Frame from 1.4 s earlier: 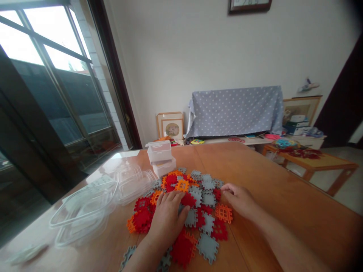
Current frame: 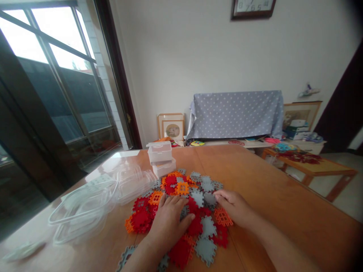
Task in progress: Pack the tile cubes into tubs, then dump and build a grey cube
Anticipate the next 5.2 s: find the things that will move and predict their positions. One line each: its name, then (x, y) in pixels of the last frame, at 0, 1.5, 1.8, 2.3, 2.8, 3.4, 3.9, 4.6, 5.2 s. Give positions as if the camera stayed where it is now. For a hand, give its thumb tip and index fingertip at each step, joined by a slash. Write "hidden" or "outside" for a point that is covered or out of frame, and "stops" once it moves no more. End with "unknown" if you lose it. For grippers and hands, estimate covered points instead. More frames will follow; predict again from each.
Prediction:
grey solid square tile: (210, 199) (228, 203) (229, 203) hidden hidden hidden hidden (229, 204) hidden
grey solid square tile: (207, 184) (207, 184) (207, 184) (207, 184) (209, 190) (211, 195) (207, 198) (231, 194) (229, 202)
left hand: (192, 215)/(193, 204) (205, 225)/(210, 214) (240, 249)/(240, 229) (229, 246)/(229, 228) (229, 248)/(229, 229) (206, 205)/(203, 197) (205, 198)/(200, 202) (200, 193)/(198, 199) (197, 193)/(195, 197)
right hand: (216, 196)/(214, 203) (230, 202)/(226, 199) (230, 201)/(225, 197) (220, 194)/(213, 182) (216, 197)/(209, 189) (218, 190)/(211, 187) (211, 210)/(207, 186) (235, 201)/(229, 190) (238, 211)/(225, 198)

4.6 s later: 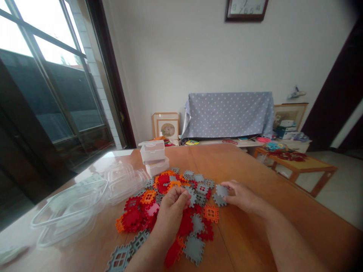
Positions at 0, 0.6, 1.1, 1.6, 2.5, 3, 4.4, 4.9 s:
grey solid square tile: (221, 191) (219, 199) (219, 199) (219, 198) (218, 199) hidden hidden hidden
left hand: (190, 190)/(188, 197) (187, 190)/(185, 194) (178, 185)/(176, 188) (175, 183)/(173, 187) (164, 181)/(163, 183) (163, 197)/(165, 193) (180, 197)/(184, 191) (186, 195)/(184, 191)
right hand: (225, 198)/(219, 187) (227, 207)/(216, 195) (226, 206)/(217, 197) (227, 207)/(217, 197) (224, 204)/(216, 193) (197, 210)/(193, 193) (195, 195)/(192, 189) (195, 204)/(193, 185)

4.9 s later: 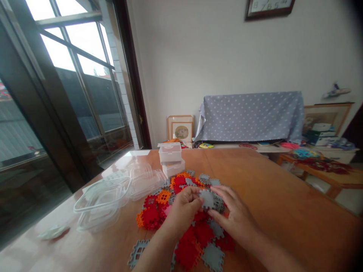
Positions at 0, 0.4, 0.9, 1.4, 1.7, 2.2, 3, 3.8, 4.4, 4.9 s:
grey solid square tile: (207, 199) (220, 199) (238, 204) (238, 206) (238, 206) (238, 206) (238, 206) (238, 206) hidden hidden
grey solid square tile: (190, 217) (190, 217) (190, 217) (190, 217) (190, 217) (199, 210) (213, 199) (241, 190) (239, 204) (239, 205)
left hand: (205, 199)/(203, 194) (209, 201)/(206, 194) (202, 195)/(200, 194) (199, 192)/(198, 194) (192, 192)/(193, 189) (198, 207)/(206, 195) (214, 205)/(205, 200) (212, 200)/(209, 201) (208, 199)/(206, 202) (209, 198)/(206, 202)
right hand: (214, 209)/(211, 189) (225, 207)/(220, 190) (243, 211)/(235, 200) (243, 213)/(234, 202) (246, 202)/(236, 192) (240, 201)/(232, 192) (215, 213)/(216, 191) (241, 199)/(237, 184) (243, 213)/(234, 199) (248, 215)/(234, 199)

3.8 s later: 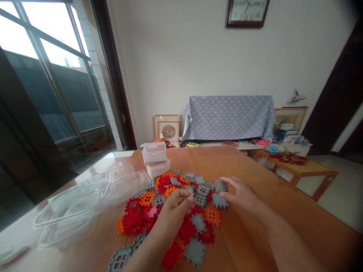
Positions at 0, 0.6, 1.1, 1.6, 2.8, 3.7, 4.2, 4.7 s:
grey solid square tile: (221, 186) (219, 199) (219, 200) hidden (219, 200) stops
grey solid square tile: hidden hidden hidden hidden hidden hidden (173, 199) (194, 202)
left hand: (194, 198)/(191, 198) (190, 196)/(189, 200) (191, 196)/(189, 200) (192, 196)/(189, 201) (186, 192)/(184, 197) (174, 229)/(179, 210) (173, 200)/(170, 207) (191, 205)/(189, 200)
right hand: (221, 194)/(218, 180) (223, 206)/(215, 194) (227, 208)/(215, 194) unknown

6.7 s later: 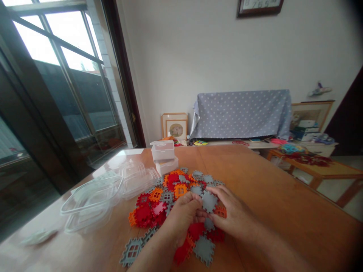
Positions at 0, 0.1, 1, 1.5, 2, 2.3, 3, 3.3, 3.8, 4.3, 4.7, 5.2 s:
grey solid square tile: (209, 201) (208, 199) (231, 190) (229, 198) (229, 198) stops
grey solid square tile: (184, 211) (184, 211) (184, 211) (184, 211) (184, 211) (184, 211) (184, 211) (184, 211) (185, 197) (202, 202) (204, 207) (225, 188)
left hand: (204, 201)/(200, 203) (203, 200)/(198, 202) (199, 194)/(196, 193) (198, 194)/(196, 195) (194, 191)/(193, 193) (188, 185)/(186, 188) (180, 191)/(179, 190) (183, 221)/(187, 209) (184, 192)/(179, 202) (197, 201)/(199, 201) (201, 203)/(203, 203) (196, 194)/(196, 193)
right hand: (215, 213)/(207, 190) (214, 212)/(208, 191) (235, 196)/(231, 187) (236, 203)/(230, 194) (236, 205)/(229, 193) (236, 205)/(228, 194) (228, 196)/(223, 188) (219, 199)/(215, 195) (217, 199)/(212, 194) (212, 214)/(205, 190) (213, 218)/(203, 196) (230, 196)/(226, 184)

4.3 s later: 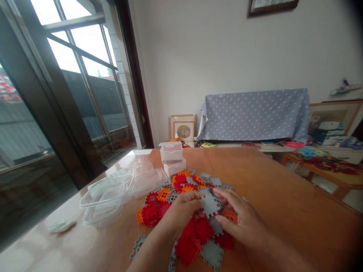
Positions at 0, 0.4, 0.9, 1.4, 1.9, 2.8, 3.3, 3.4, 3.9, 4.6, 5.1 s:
grey solid square tile: (210, 205) (212, 210) (235, 191) (239, 201) stops
grey solid square tile: (205, 193) (205, 193) (205, 193) (205, 193) (205, 193) (205, 193) (204, 196) (204, 197) (208, 197) (214, 197) (231, 196)
left hand: (206, 203)/(208, 203) (210, 205)/(212, 206) (205, 196)/(204, 195) (201, 194)/(201, 195) (199, 194)/(198, 194) (213, 216)/(210, 207) (212, 211)/(208, 199) (210, 209)/(208, 197) (202, 202)/(202, 196) (209, 201)/(204, 193) (217, 203)/(210, 193)
right hand: (220, 217)/(213, 192) (221, 222)/(212, 199) (240, 200)/(236, 187) (246, 207)/(242, 197) (244, 205)/(241, 194) (222, 210)/(211, 194) (215, 208)/(211, 188) (216, 208)/(210, 188) (213, 212)/(204, 190) (221, 208)/(219, 183) (229, 205)/(225, 186)

